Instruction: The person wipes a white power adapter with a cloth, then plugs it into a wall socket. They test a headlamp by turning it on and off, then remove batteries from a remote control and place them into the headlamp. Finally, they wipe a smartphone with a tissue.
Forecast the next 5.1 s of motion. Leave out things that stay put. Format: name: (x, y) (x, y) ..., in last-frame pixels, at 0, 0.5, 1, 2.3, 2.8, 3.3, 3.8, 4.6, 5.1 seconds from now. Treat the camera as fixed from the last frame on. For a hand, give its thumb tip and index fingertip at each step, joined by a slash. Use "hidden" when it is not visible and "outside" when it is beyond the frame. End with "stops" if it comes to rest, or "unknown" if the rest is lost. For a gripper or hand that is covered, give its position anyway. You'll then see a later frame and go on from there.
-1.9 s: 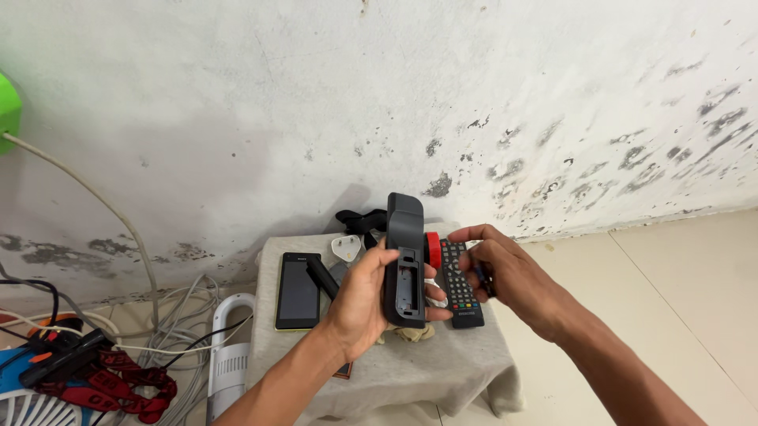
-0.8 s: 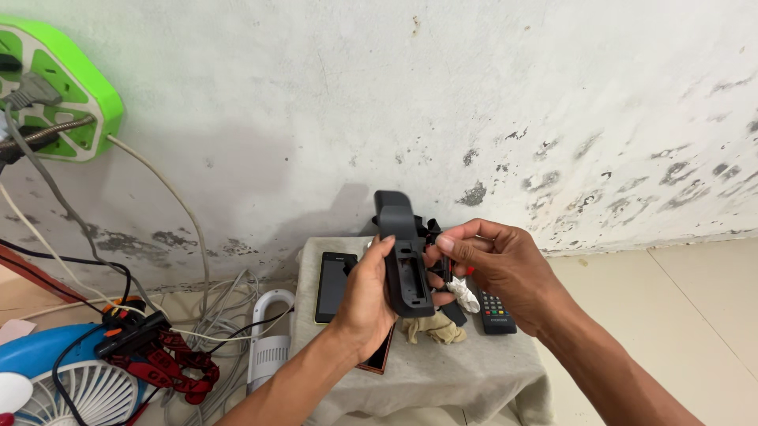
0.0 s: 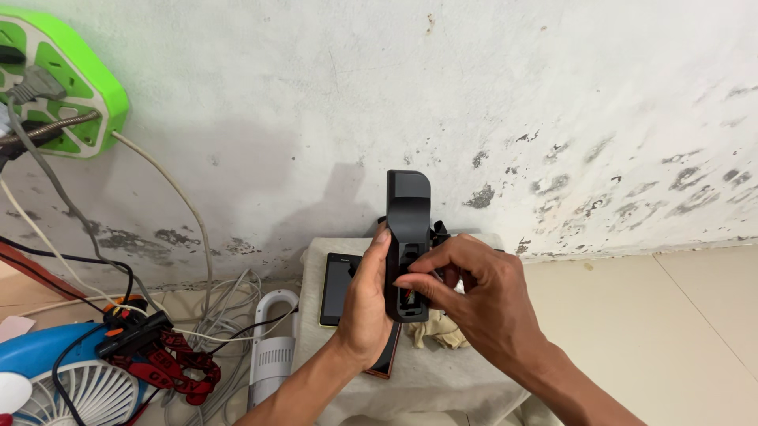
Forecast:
dark remote with light grey button face: (407, 245) (401, 237) (403, 240) (361, 244) (388, 246) (386, 240) (392, 253) stops
black and yellow battery: (406, 282) (409, 282) (414, 275) (405, 299) (395, 288) (388, 285) (397, 292) stops
black battery with blue and red label: hidden hidden hidden hidden hidden (452, 277) (436, 275) (413, 285) (409, 292)
left hand: (381, 239)/(417, 222) (371, 237)/(413, 220) (369, 244)/(414, 220) (330, 231)/(378, 239) (357, 228)/(404, 232) (352, 224)/(405, 234) (393, 261)/(412, 237) (374, 252)/(418, 244) (371, 250)/(416, 246)
right hand: (407, 282)/(418, 273) (419, 266)/(425, 260) (428, 257)/(433, 252) (402, 281)/(407, 279) (389, 267)/(398, 267) (395, 269)/(402, 237) (454, 255)/(433, 213) (422, 254)/(401, 225) (406, 280)/(424, 235)

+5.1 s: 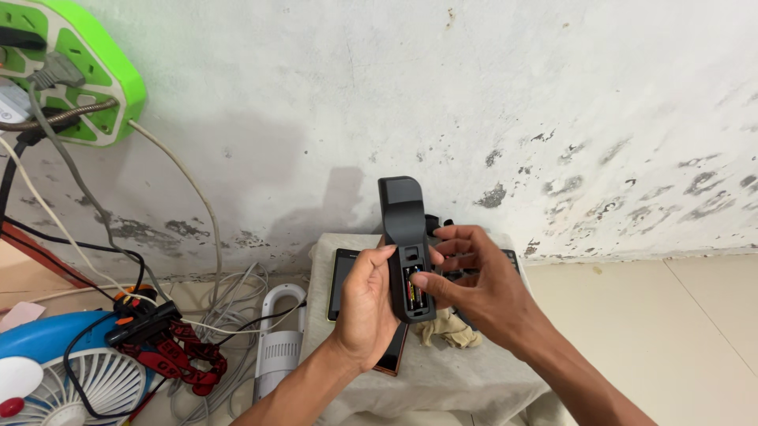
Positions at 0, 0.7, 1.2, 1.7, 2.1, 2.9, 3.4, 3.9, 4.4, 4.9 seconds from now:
dark remote with light grey button face: (406, 248) (401, 245) (401, 242) (408, 248) (410, 252) (441, 250) stops
black battery with blue and red label: (419, 290) (415, 279) (414, 275) (421, 280) (421, 284) hidden hidden hidden hidden hidden
dark battery cover: (465, 306) (465, 306) (465, 306) (496, 288) (461, 266) (473, 273) (454, 281) stops
left hand: (382, 247)/(427, 244) (381, 238)/(420, 243) (380, 230)/(417, 225) (384, 233)/(424, 229) (387, 240)/(427, 255) (450, 269)/(423, 237) (420, 241)/(449, 248) (427, 242)/(452, 247) (417, 235)/(451, 242) (449, 257)/(451, 248)
right hand: (417, 278)/(436, 233) (447, 262)/(445, 259) (465, 316)/(483, 309) (507, 293)/(503, 285) (456, 276)/(453, 280) (463, 282)/(468, 289) (453, 281)/(446, 285) (454, 282)/(451, 287) (452, 282)/(454, 290) (447, 290)/(455, 298)

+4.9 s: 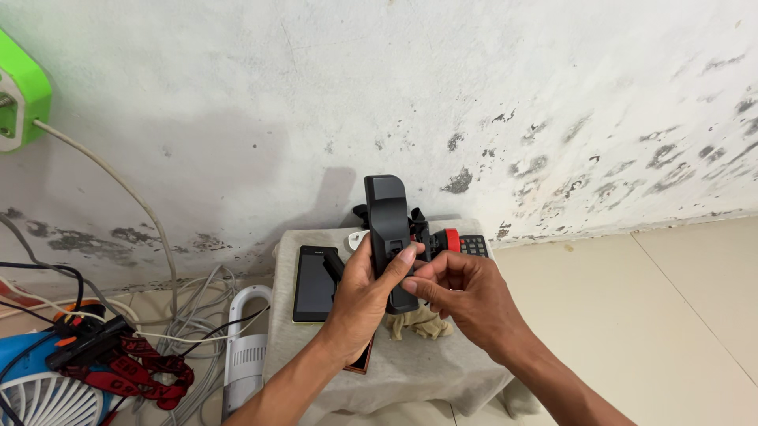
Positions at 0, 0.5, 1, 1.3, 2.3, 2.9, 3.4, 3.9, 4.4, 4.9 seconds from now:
dark remote with light grey button face: (391, 240) (390, 238) (429, 241) (447, 244) (477, 283) (467, 279) stops
black remote with coloured buttons: (474, 248) (474, 248) (474, 248) (486, 272) (591, 257) (513, 250) (417, 240) (312, 219) (312, 215) (307, 207)
dark battery cover: (402, 282) (399, 278) (430, 276) (444, 275) hidden hidden hidden hidden hidden hidden
beige cloth: (418, 324) (418, 324) (418, 324) (418, 324) (418, 324) (418, 324) (418, 324) (418, 324) (418, 324) (400, 311)
left hand: (407, 250)/(411, 240) (404, 248)/(410, 238) (443, 273)/(441, 239) (458, 279)/(446, 241) (495, 309)/(466, 282) (468, 233)/(494, 237) (409, 224)/(428, 234) (304, 200)/(342, 204) (301, 198)/(341, 195) (299, 195)/(348, 188)
right hand: (410, 284)/(419, 291) (459, 234)/(459, 246) (459, 304)/(493, 255) (471, 300)/(492, 266) (584, 249)/(539, 257) (521, 229)/(469, 257) (450, 219)/(404, 244) (387, 307)/(392, 301) (395, 319)/(402, 318) (412, 316)/(404, 296)

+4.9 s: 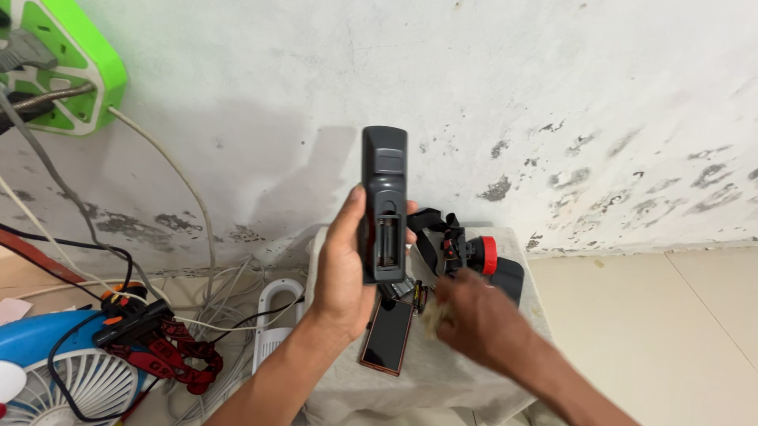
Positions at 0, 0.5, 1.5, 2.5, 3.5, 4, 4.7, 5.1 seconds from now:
black remote with coloured buttons: (384, 205) (422, 248) (424, 249) (392, 224) (387, 223) (391, 225) (405, 229) (403, 228)
beige cloth: (437, 314) (426, 185) (433, 229) (446, 340) stops
black and orange battery: (424, 298) hidden hidden hidden (436, 244) (421, 226) (417, 238) (410, 249)
left hand: (355, 191)/(400, 188) (397, 223)/(438, 224) (394, 219)/(445, 240) (359, 198)/(409, 218) (354, 200)/(405, 231) (361, 205)/(409, 228) (378, 210)/(419, 234) (374, 213)/(419, 229)
right hand: (446, 319)/(438, 298) (432, 209)/(425, 171) (449, 249)/(439, 215) (413, 315)/(422, 286) (451, 224)/(436, 223) (429, 244)/(414, 223) (419, 251)/(419, 233) (410, 254)/(426, 242)

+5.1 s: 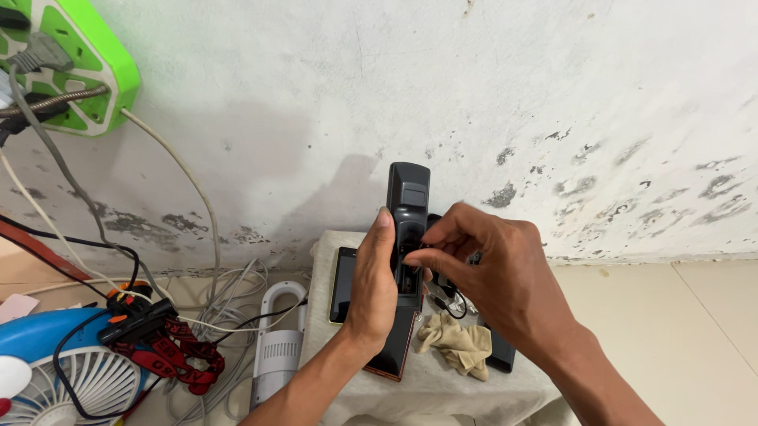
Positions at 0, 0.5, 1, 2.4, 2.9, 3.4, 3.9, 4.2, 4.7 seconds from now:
black remote with coloured buttons: (407, 234) (391, 230) (385, 229) (388, 227) (385, 231) (396, 235) (398, 238) (395, 238) (378, 227)
black and orange battery: (415, 256) (398, 264) (394, 263) (396, 262) (393, 265) (401, 269) (403, 273) (402, 270) (388, 259)
black and yellow battery: (418, 301) (418, 301) (418, 301) (418, 301) (418, 301) (432, 279) (445, 258) (454, 245) (422, 248)
left hand: (379, 219)/(423, 235) (361, 214)/(409, 229) (353, 214)/(405, 230) (357, 212)/(400, 227) (356, 213)/(401, 229) (365, 216)/(411, 231) (368, 218)/(414, 237) (365, 218)/(408, 233) (344, 211)/(392, 225)
right hand: (415, 261)/(431, 249) (423, 271)/(403, 240) (423, 274)/(400, 236) (446, 250)/(440, 228) (425, 314)/(428, 289) (426, 314)/(428, 283) (419, 303)/(430, 296) (448, 256)/(451, 261) (427, 265)/(427, 244)

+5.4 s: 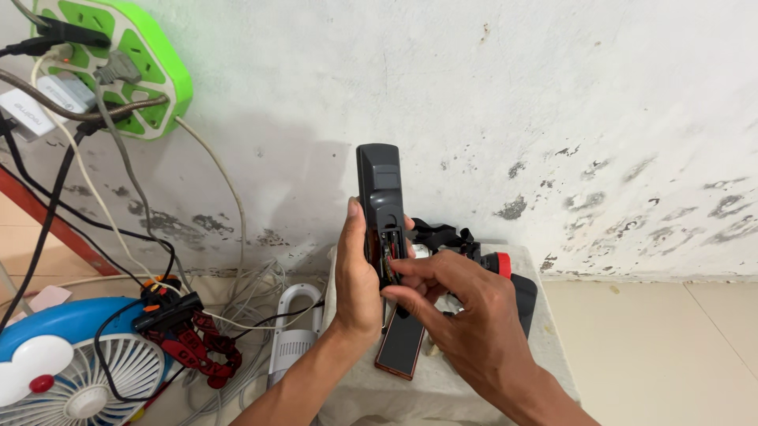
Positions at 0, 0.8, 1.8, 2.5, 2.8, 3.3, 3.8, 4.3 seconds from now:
black remote with coloured buttons: (384, 219) (420, 230) (433, 242) (436, 244) (447, 245) (455, 246) stops
black and orange battery: (394, 250) (427, 258) (431, 276) (435, 277) (444, 282) (450, 278) hidden hidden
black and yellow battery: (387, 266) (420, 257) (424, 273) (429, 274) (440, 277) (448, 277) hidden hidden
left hand: (345, 206)/(402, 227) (392, 219)/(439, 238) (405, 220)/(448, 248) (409, 221)/(449, 250) (421, 223)/(456, 251) (434, 224)/(463, 252) stops
right hand: (391, 296)/(398, 260) (418, 283)/(446, 256) (455, 254)/(452, 250) (455, 265)/(455, 257) (455, 271)/(462, 255) (450, 301)/(473, 260) (457, 301)/(465, 279) (460, 313)/(465, 286)

